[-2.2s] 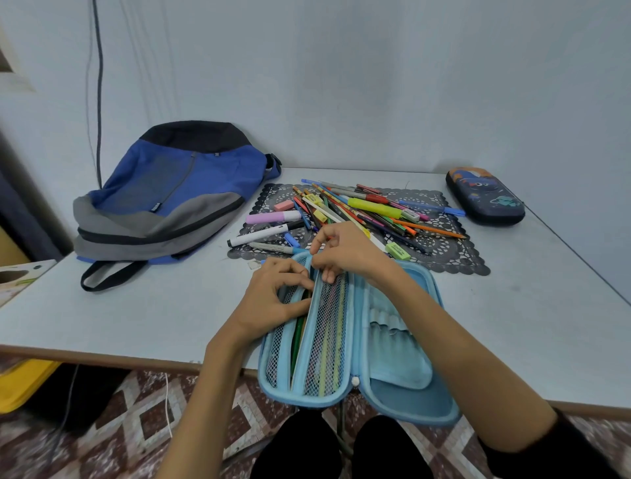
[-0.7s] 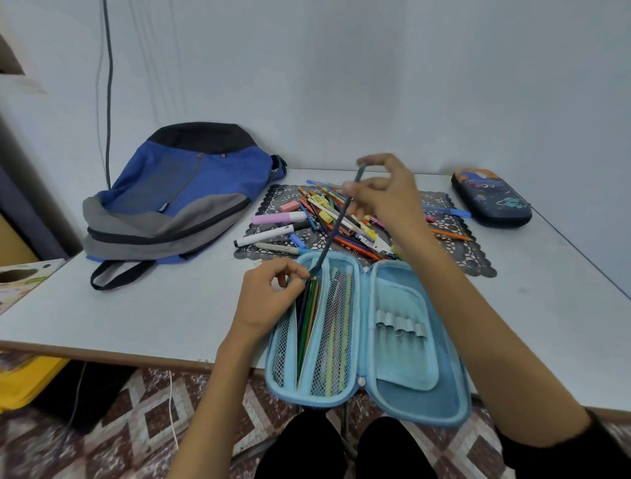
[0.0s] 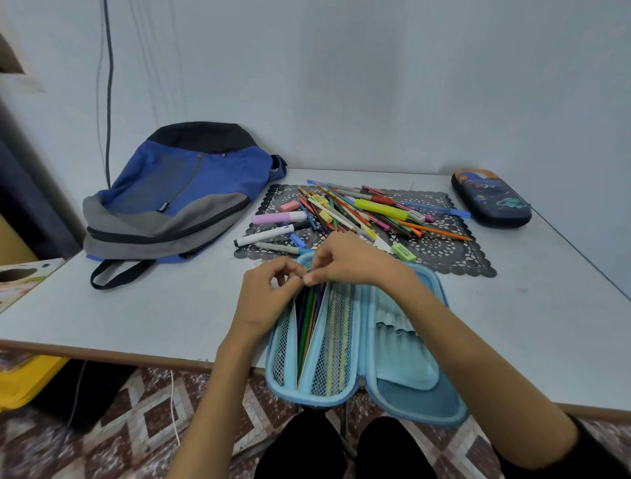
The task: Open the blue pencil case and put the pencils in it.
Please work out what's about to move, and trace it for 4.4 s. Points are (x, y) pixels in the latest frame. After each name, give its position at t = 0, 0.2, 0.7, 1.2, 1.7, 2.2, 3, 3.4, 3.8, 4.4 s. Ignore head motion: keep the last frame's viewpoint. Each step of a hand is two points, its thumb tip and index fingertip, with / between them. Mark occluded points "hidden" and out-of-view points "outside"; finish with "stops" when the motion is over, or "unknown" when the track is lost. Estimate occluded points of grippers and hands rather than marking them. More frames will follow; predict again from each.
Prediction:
orange pencil: (434, 231) (434, 231) (434, 231) (434, 231) (434, 231) (434, 231) (419, 229) (411, 224) (340, 220) (305, 323)
left hand: (302, 278)/(308, 278) (304, 281)/(312, 280) (320, 288)/(325, 281) (322, 290)/(326, 281) (324, 289)/(328, 282) (323, 289)/(322, 286) (300, 282)/(301, 281) (300, 281)/(301, 281) (302, 282)/(302, 280) (307, 276)/(301, 276)
right hand: (303, 279)/(317, 279) (314, 270)/(316, 270) (327, 266)/(316, 261) (324, 264)/(318, 257) (322, 263)/(315, 259) (318, 265)/(315, 263) (424, 226)/(416, 223) (419, 209)/(418, 208) (347, 190)/(351, 175) (303, 282)/(315, 269)

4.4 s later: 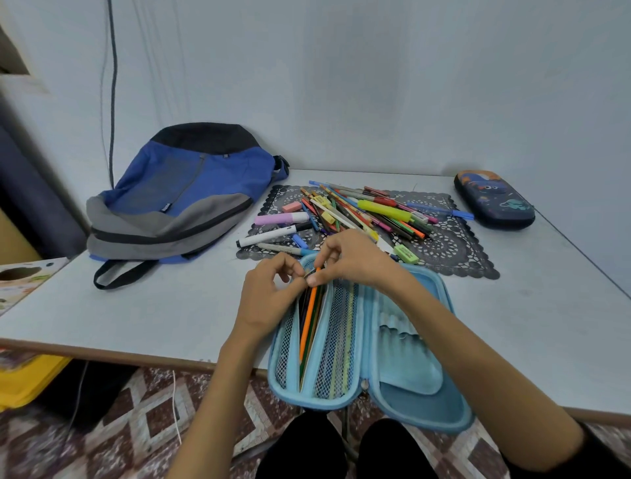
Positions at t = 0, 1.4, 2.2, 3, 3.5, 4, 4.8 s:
red pencil: hidden hidden (369, 220) (328, 268) (323, 327) (324, 328) (332, 337)
left hand: (309, 277)/(303, 277) (307, 278)/(305, 278) (308, 278)/(306, 278) (307, 278)/(307, 277) (306, 279)/(307, 278) (321, 291)/(324, 287) (330, 296)/(324, 284)
right hand: (305, 283)/(317, 270) (375, 221)/(376, 228) (378, 219)/(377, 231) (335, 212)/(334, 213) (314, 277)/(319, 275) (328, 265)/(322, 266) (322, 260)/(320, 257)

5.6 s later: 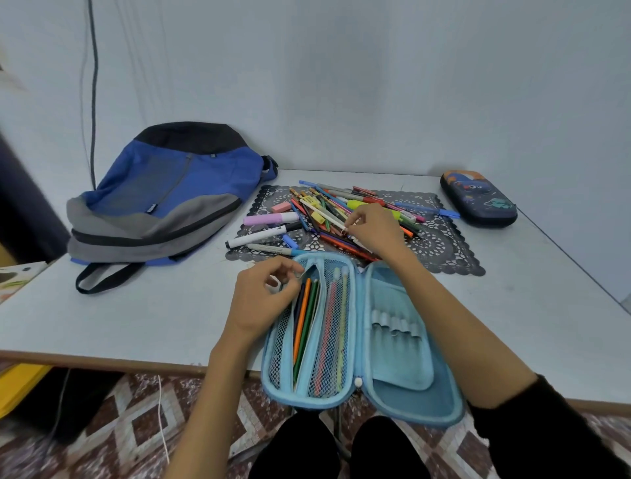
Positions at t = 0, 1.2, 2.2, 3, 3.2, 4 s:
white pencil: (333, 221) (324, 229) (311, 316) (313, 329) stops
right hand: (352, 225)/(345, 228) (340, 172)/(342, 175) (308, 264)/(314, 268) (329, 239)/(324, 242) (352, 227)/(339, 227) (342, 238)/(347, 240)

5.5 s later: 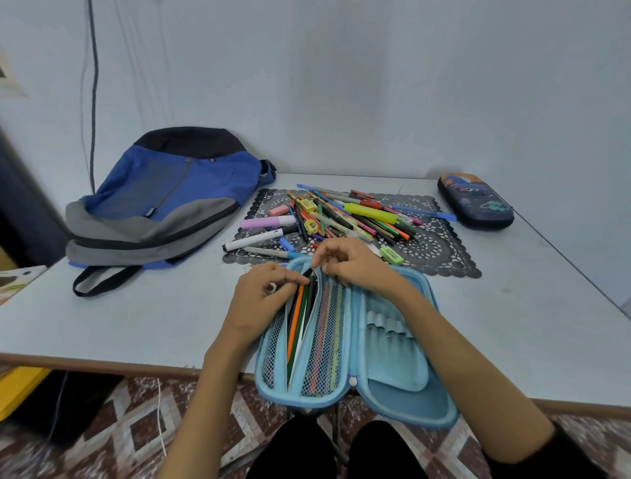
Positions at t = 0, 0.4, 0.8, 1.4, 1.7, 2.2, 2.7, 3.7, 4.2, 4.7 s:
purple pencil: (331, 243) (331, 243) (331, 243) (331, 243) (337, 245) (334, 223) (333, 258) (310, 312) stops
right hand: (324, 268)/(315, 268) (321, 283)/(317, 279) (315, 279)/(310, 275) (361, 242)/(353, 240) (358, 246)/(362, 255) (363, 222)/(371, 214) (346, 222)/(353, 213) (299, 278)/(310, 277) (360, 242)/(363, 240) (341, 235)/(344, 238)

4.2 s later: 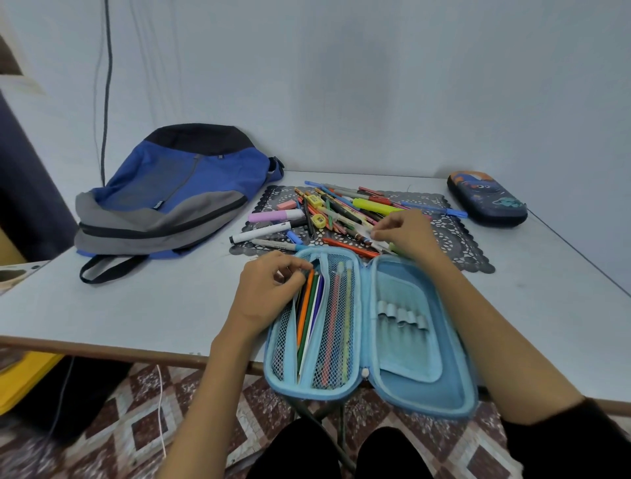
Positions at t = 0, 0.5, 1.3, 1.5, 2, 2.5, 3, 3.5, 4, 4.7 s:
pink pencil: (340, 229) (343, 230) (349, 202) (360, 203) (317, 280) (307, 322) (305, 312) stops
green pencil: (327, 210) (327, 210) (327, 210) (327, 210) (327, 210) (327, 210) (327, 210) (323, 219) (332, 217) (318, 287)
left hand: (304, 271)/(315, 265) (306, 271)/(316, 265) (303, 271)/(314, 266) (302, 271)/(312, 266) (302, 271)/(309, 265) (304, 272)/(308, 262) (300, 272)/(299, 277) (299, 272)/(299, 276) stops
right hand: (369, 234)/(372, 233) (350, 228)/(352, 231) (363, 183)/(362, 181) (385, 162)/(383, 156) (323, 230)/(323, 229) (308, 272)/(310, 269) (341, 218)/(335, 219) (337, 227)/(331, 228) (338, 190)/(337, 183) (308, 263)/(308, 258)

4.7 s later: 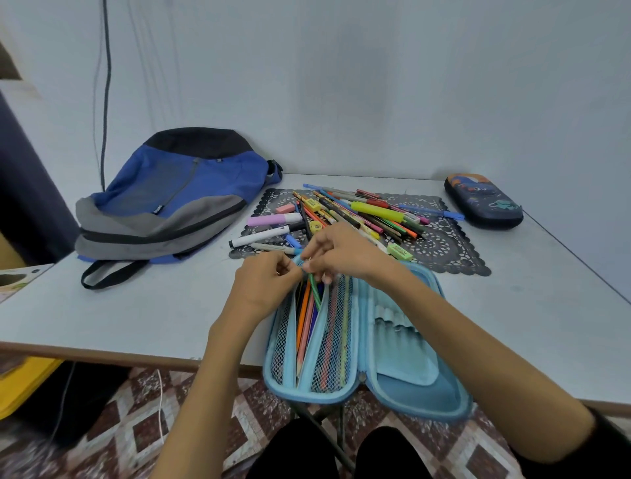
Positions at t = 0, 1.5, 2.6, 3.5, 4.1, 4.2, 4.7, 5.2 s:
green pencil: (315, 293) (325, 318) stops
dark orange pencil: (314, 216) (314, 216) (314, 216) (319, 220) (335, 203) (334, 199) (312, 279) (302, 297)
left hand: (301, 266)/(294, 280) (313, 271)/(307, 270) (312, 283)/(305, 270) (293, 279)/(283, 293) (295, 273)/(288, 287) (295, 272)/(289, 286) (295, 267)/(287, 282) (295, 267)/(288, 282)
right hand: (307, 267)/(306, 263) (318, 276)/(310, 269) (317, 281)/(313, 275) (343, 234)/(330, 230) (353, 180)/(353, 172) (365, 160)/(364, 152) (332, 239)/(330, 233) (312, 268)/(313, 264)

